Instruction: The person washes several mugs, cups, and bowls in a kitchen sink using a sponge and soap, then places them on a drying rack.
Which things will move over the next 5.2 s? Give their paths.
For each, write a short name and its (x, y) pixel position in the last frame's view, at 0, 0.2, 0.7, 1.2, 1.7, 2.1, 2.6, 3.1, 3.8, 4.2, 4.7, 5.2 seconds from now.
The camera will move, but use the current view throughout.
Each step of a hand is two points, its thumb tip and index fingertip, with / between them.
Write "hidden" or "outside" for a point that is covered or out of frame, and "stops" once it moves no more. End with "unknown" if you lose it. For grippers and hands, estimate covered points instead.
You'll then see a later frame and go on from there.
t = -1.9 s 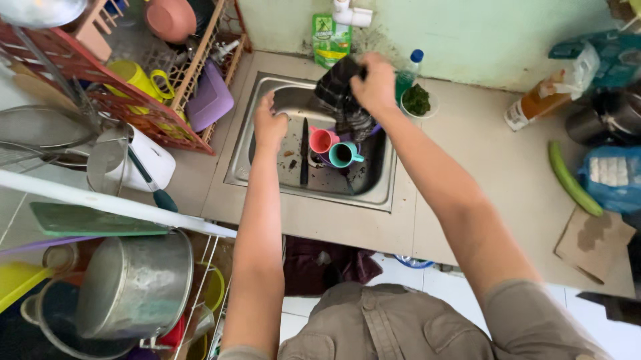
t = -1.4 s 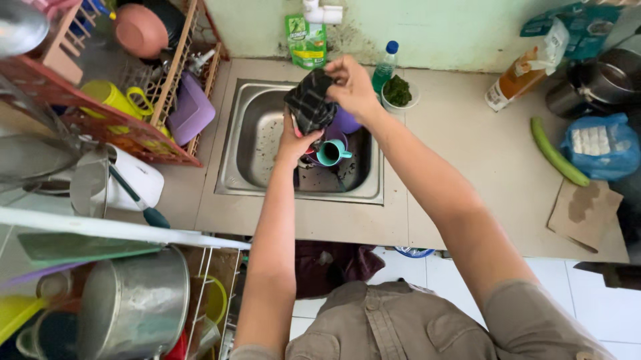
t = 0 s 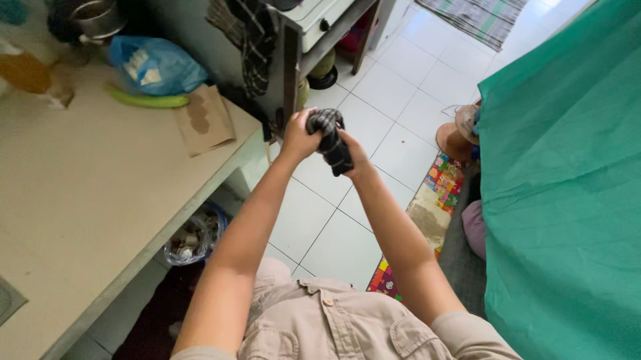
dark checked wiping cloth: (330, 138) (379, 123) (380, 61) (300, 19) (302, 81) (312, 70) (279, 61) (262, 73) (236, 92) (253, 99) (242, 79) (280, 65)
black single-burner gas stove: hidden hidden (233, 41) (233, 41) (233, 41) (234, 30) outside outside outside outside outside outside
left hand: (321, 128)/(316, 108) (366, 117)/(360, 95) (309, 80)/(308, 83) (266, 110)/(265, 111) (265, 111)/(265, 109) (273, 79)/(261, 80) (274, 34)/(246, 44) (283, 24)/(246, 26) (277, 24)/(242, 28) (279, 23)/(244, 27) (279, 29)/(245, 33) (275, 35)/(246, 36)
right hand: (338, 128)/(328, 132) (390, 116)/(376, 117) (390, 51)/(376, 53) (300, 18)/(296, 9) (308, 80)/(299, 70) (312, 73)/(310, 66) (281, 80)/(272, 68) (253, 71)/(245, 61) (250, 104)/(236, 97) (268, 100)/(257, 93) (248, 90)/(241, 88) (282, 87)/(275, 83)

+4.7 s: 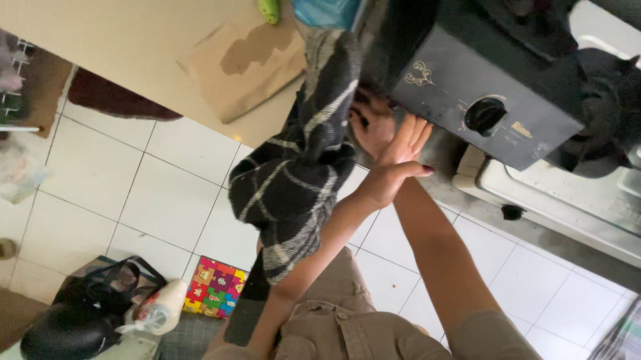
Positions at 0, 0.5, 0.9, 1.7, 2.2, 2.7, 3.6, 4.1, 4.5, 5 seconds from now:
dark checked wiping cloth: (367, 100) (407, 157) (397, 157) (432, 177) (436, 189) (400, 162) (378, 139) (369, 151) (386, 169) (357, 170)
black single-burner gas stove: (499, 65) (501, 88) (509, 90) (482, 93) (471, 90) (463, 78) (479, 72) (465, 66) (454, 60) (454, 60)
left hand: (423, 174)/(416, 103) (407, 166)/(413, 105) (405, 166)/(419, 103) (378, 167)/(395, 114) (370, 161)/(387, 116) (361, 142)/(369, 113) (364, 94)/(369, 79) (342, 100)/(352, 86) (332, 114)/(342, 103) (353, 166)/(351, 152)
right hand: (351, 114)/(351, 103) (368, 166)/(371, 154) (362, 142)/(368, 130) (397, 163)/(407, 143) (419, 200)/(430, 184) (433, 163)/(426, 147) (410, 135)/(400, 122) (401, 139)/(385, 135) (415, 160)/(398, 157) (370, 157)/(365, 136)

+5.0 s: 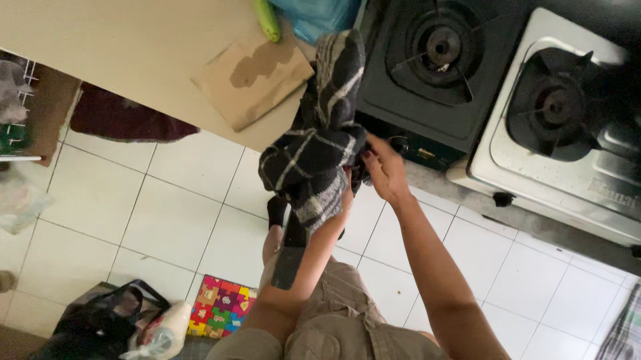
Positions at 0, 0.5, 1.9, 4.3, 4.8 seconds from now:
dark checked wiping cloth: (358, 172) hidden (374, 45) hidden (379, 150)
left hand: (353, 171)/(349, 158) (346, 179)/(340, 167) (379, 35)/(368, 26) (370, 166)/(367, 153) (369, 176)/(369, 161)
right hand: (370, 157)/(364, 138) (356, 115)/(350, 93) (392, 134)/(399, 101) (361, 124)/(367, 123) (353, 161)/(347, 148)

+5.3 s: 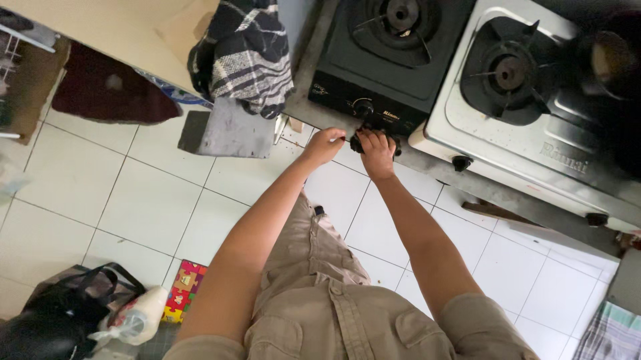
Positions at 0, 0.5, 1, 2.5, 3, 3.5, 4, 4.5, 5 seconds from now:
dark checked wiping cloth: (373, 143) (375, 121) (321, 77) (391, 150) (228, 175) outside outside outside outside
left hand: (343, 140)/(344, 133) (328, 139)/(333, 136) (313, 141)/(319, 138) (315, 164)/(322, 159) (201, 170)/(208, 164) outside outside outside outside
right hand: (364, 152)/(359, 132) (382, 132)/(376, 107) (318, 98)/(313, 70) (386, 154)/(392, 145) (229, 160)/(218, 160) outside outside outside outside

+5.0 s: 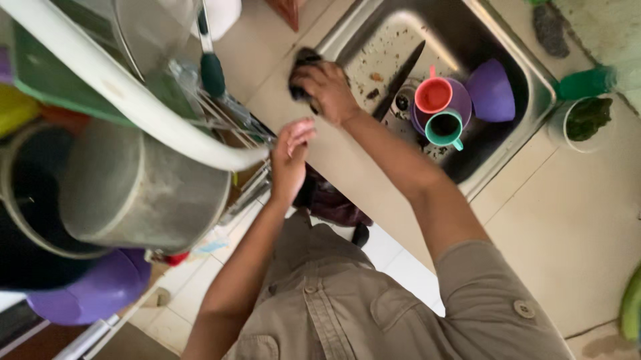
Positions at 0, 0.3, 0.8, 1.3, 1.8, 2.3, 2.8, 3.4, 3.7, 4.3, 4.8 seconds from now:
dark checked wiping cloth: (309, 76) (325, 92) stops
green scouring sponge: (588, 118) (588, 118) (588, 118) (588, 118) (588, 118) (588, 118) (552, 118) (571, 118) (509, 107) (558, 74) outside
pink plastic mug: (434, 95) (434, 95) (434, 95) (434, 95) (434, 95) (434, 95) (434, 95) (434, 95) (434, 95) (453, 77) (442, 78)
left hand: (306, 145)/(307, 125) (331, 125)/(327, 108) (451, 57)/(470, 63) (472, 39)/(482, 38) (492, 18)/(490, 32) (473, 40)/(475, 41) (446, 64)/(455, 65) (456, 58)/(458, 60) (415, 108)/(439, 77) (447, 98)/(461, 50) (445, 65)/(430, 46)
right hand: (310, 99)/(296, 80) (352, 98)/(367, 64) outside outside (504, 8)/(475, 10) (480, 67)/(485, 52) (539, 118)/(544, 108) (590, 96)/(589, 89) (548, 74)/(527, 91) (593, 41)/(590, 41) outside

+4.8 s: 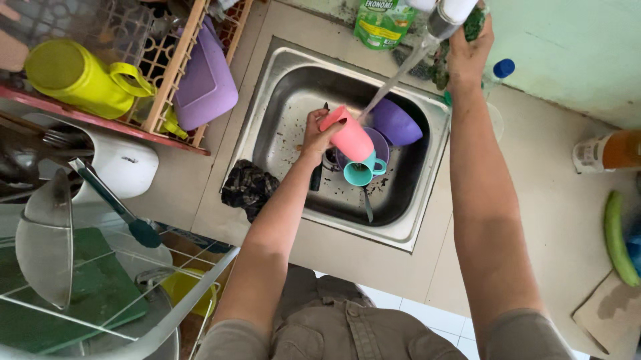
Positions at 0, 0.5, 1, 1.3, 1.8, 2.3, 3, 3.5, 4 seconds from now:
green scouring sponge: (474, 22) (476, 13) (358, 159) (406, 135) hidden hidden (324, 209) (320, 227) (377, 182)
pink plastic mug: (348, 134) (344, 152) (346, 181) (360, 189) (380, 194) (344, 206) (325, 206) (345, 208) (363, 191)
white plastic tap: (454, 13) (445, 13) hidden hidden hidden outside stops
left hand: (343, 124)/(327, 112) (330, 125)/(340, 131) (339, 138)/(355, 148) (375, 182)/(371, 164) (381, 206)/(388, 183) (362, 216)/(367, 177) (347, 208)/(328, 168) (331, 156)/(338, 151) (352, 147)/(364, 146)
right hand: (454, 16)/(463, 4) (462, 11)/(466, 8) (354, 150)/(356, 145) (398, 122)/(393, 127) (367, 212)/(362, 197) (347, 193)/(353, 181) (325, 175)/(336, 168) (321, 174)/(327, 164) (367, 153)/(370, 148)

